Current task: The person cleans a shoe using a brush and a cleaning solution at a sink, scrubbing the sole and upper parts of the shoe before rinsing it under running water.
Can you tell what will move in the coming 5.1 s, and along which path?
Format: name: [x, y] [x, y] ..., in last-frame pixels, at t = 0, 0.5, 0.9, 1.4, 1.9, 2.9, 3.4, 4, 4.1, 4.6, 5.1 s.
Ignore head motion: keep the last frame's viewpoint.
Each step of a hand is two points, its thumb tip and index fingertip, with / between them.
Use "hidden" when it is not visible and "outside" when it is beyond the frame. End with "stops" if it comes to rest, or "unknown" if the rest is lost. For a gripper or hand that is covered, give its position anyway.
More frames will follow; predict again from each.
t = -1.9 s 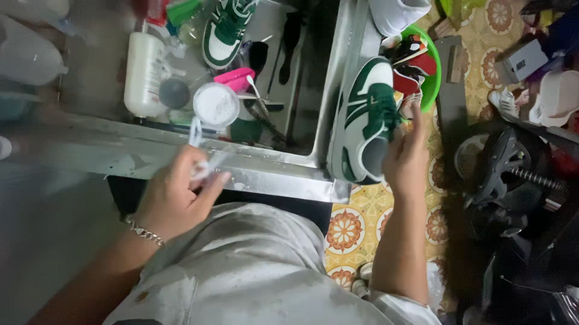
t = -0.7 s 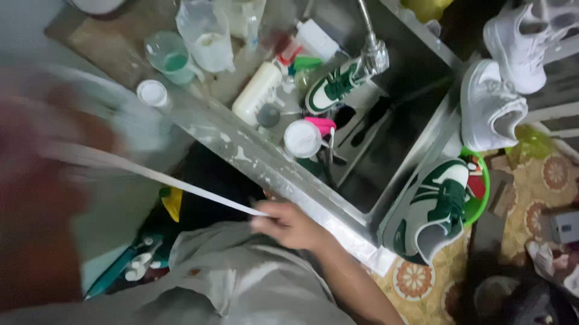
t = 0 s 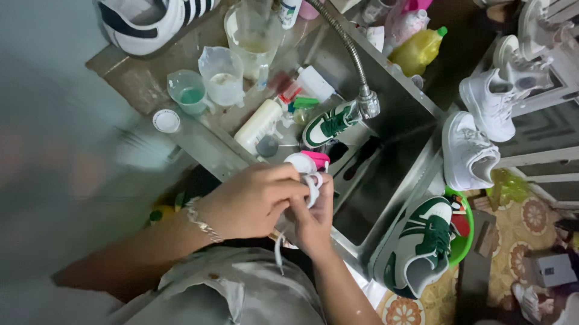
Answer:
green and white sneaker: [416, 246] [416, 246] [416, 246] [416, 246] [416, 246] [440, 237] [330, 217] [251, 158] [253, 157] [291, 158] [326, 199]
white shoelace: [309, 188] [263, 6] [254, 29] hidden hidden hidden hidden hidden hidden hidden hidden
pink scrub brush: [316, 159] [316, 159] [316, 159] [316, 159] [316, 159] [516, 252] [456, 212] [295, 162] [298, 165] [366, 178] [333, 202]
left hand: [288, 202]/[296, 204] [257, 154]/[261, 151] [258, 154]/[257, 156] [261, 157]/[263, 155] [261, 156]/[260, 155] [399, 292]/[434, 296] [293, 231]/[288, 225] [211, 180]/[197, 161] [243, 200]/[241, 181] [281, 190]/[274, 149] [305, 229]/[311, 188]
right hand: [294, 192]/[308, 184] outside [277, 33]/[274, 19] [331, 190]/[331, 186] [332, 174]/[350, 159] [535, 281]/[515, 261] [482, 232]/[465, 217] [286, 172]/[293, 165] [291, 171]/[296, 172] [371, 182]/[364, 189] [339, 195]/[335, 212]

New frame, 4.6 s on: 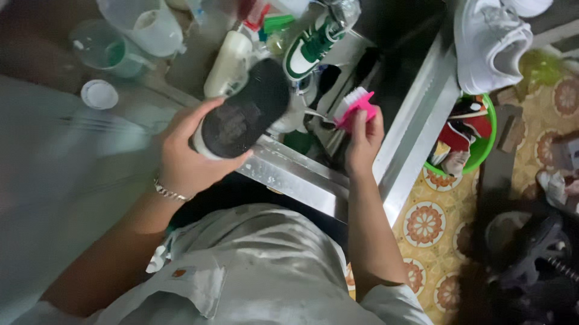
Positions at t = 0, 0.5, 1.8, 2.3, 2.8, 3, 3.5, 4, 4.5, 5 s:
green and white sneaker: [242, 110] [304, 149] [311, 147] [308, 148] [310, 142] [309, 145] [304, 147] [312, 139] [268, 185] [277, 175]
pink scrub brush: [355, 107] [312, 150] [338, 128] [338, 129] [308, 164] [326, 159] [341, 139] [288, 168] [280, 170] [326, 129]
left hand: [247, 149]/[220, 103] [288, 185]/[285, 137] [286, 184]/[295, 136] [285, 188]/[292, 139] [292, 186]/[293, 137] [289, 186]/[294, 134] [285, 192]/[291, 137] [287, 183]/[282, 144] [252, 224]/[251, 165] [246, 225]/[245, 169]
right hand: [362, 111]/[355, 120] [319, 139]/[321, 158] [349, 117]/[353, 136] [329, 120]/[335, 136] [293, 161]/[313, 179] [312, 154]/[328, 167] [333, 134]/[343, 151] [263, 171]/[290, 180] [264, 160]/[285, 181] [313, 129]/[323, 138]

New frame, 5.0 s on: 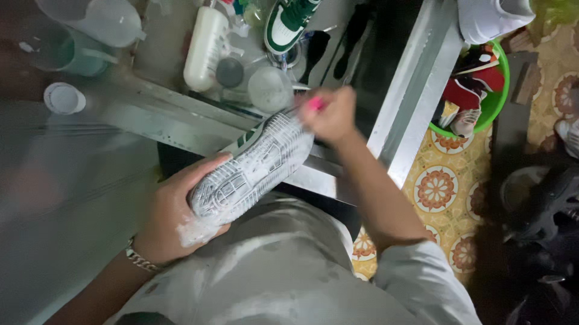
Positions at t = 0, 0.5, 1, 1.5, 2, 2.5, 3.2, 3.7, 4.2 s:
green and white sneaker: [253, 164] [249, 161] [250, 156] [262, 153] [274, 126] [270, 139] [274, 133] [282, 123] [202, 138]
pink scrub brush: [313, 105] [302, 130] [267, 168] [310, 111] [271, 151] [292, 141] [308, 123] [288, 152] [298, 76]
left hand: [235, 219]/[225, 159] [245, 219]/[225, 152] [248, 216]/[232, 153] [253, 209]/[241, 144] [265, 177]/[260, 127] [267, 173]/[266, 123] [272, 172]/[270, 118] [277, 171]/[268, 122] [201, 193]/[169, 128]
right hand: [300, 106]/[311, 114] [299, 124]/[307, 143] [251, 165]/[281, 183] [301, 104]/[314, 124] [256, 147]/[287, 166] [283, 138]/[299, 153] [293, 116]/[312, 134] [275, 141]/[301, 166] [307, 57]/[299, 82]

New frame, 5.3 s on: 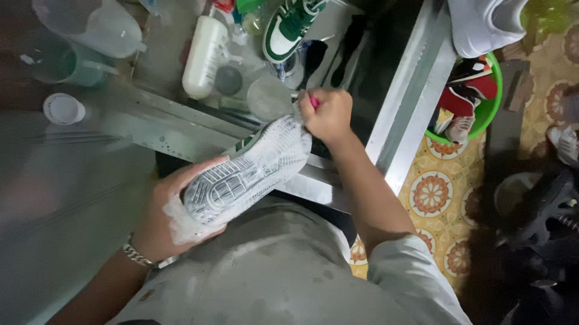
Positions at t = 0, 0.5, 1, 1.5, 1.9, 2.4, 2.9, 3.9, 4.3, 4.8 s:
green and white sneaker: [249, 170] [239, 179] [265, 167] [278, 146] [272, 151] [280, 140] [294, 136] [316, 133] [324, 126] [326, 127]
pink scrub brush: [310, 102] [264, 164] [312, 119] [273, 177] [301, 155] [284, 170] [363, 86] [369, 94] [366, 86] [369, 94]
left hand: [229, 226]/[226, 161] [238, 229]/[228, 161] [261, 217]/[245, 153] [268, 194]/[260, 145] [264, 207]/[260, 141] [274, 197]/[260, 141] [285, 189]/[264, 152] [319, 52]/[364, 62] [327, 35]/[354, 53] [320, 58]/[346, 69]
right hand: [302, 93]/[318, 114] [247, 155]/[239, 163] [306, 110]/[321, 132] [259, 174]/[277, 196] [295, 147]/[304, 167] [269, 168]/[288, 188] [355, 76]/[354, 81] [393, 89]/[377, 105] [371, 67]/[356, 98] [364, 77]/[360, 112]

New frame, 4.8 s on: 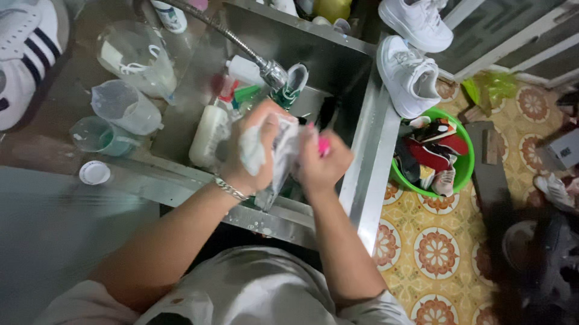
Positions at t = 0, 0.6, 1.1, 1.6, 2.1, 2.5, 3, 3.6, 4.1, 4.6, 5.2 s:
green and white sneaker: [280, 161] [276, 157] [275, 158] [275, 151] [260, 147] [201, 191] [212, 199] [218, 185] [218, 186] [221, 182] [241, 170]
pink scrub brush: [318, 142] [304, 161] [303, 151] [296, 175] [281, 181] [283, 146] [273, 147] [273, 162] [270, 158] [254, 193] [242, 207]
left hand: [269, 117]/[290, 124] [260, 113]/[282, 123] [263, 115]/[282, 120] [259, 109]/[278, 116] [257, 111]/[256, 114] [194, 207]/[175, 186] [184, 255]/[190, 228] [216, 217]/[203, 218] [215, 215]/[204, 214] [221, 216]/[209, 201] [248, 216]/[239, 186]
right hand: [311, 130]/[314, 155] [295, 151]/[303, 171] [290, 140]/[299, 166] [283, 177]/[296, 185] [276, 179]/[281, 196] [287, 137]/[287, 153] [270, 141]/[269, 151] [264, 154]/[278, 165] [258, 153]/[276, 165] [251, 176]/[271, 188] [221, 219]/[240, 229]

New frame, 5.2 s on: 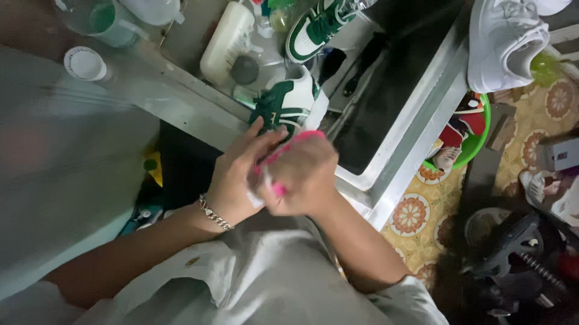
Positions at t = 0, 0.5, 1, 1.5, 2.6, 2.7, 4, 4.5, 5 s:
green and white sneaker: [288, 113] [287, 118] [263, 145] [262, 141] [243, 131] [253, 133] [360, 140] [318, 130] [282, 155]
pink scrub brush: [282, 161] [323, 139] [349, 125] [324, 131] [340, 146] [349, 148] [385, 173] [351, 163] [343, 139]
left hand: [283, 170]/[282, 134] [285, 169]/[286, 132] [244, 185]/[245, 158] [236, 172]/[242, 148] [303, 144]/[333, 105] [310, 151]/[345, 110] [355, 163]/[375, 116] [312, 165]/[332, 119] [270, 177]/[251, 136]
right hand: [258, 170]/[274, 184] [311, 136]/[325, 157] [355, 113]/[357, 133] [308, 122]/[321, 138] [341, 137]/[346, 155] [352, 141]/[353, 158] [383, 161]/[376, 184] [344, 157]/[349, 173] [350, 130]/[349, 146]

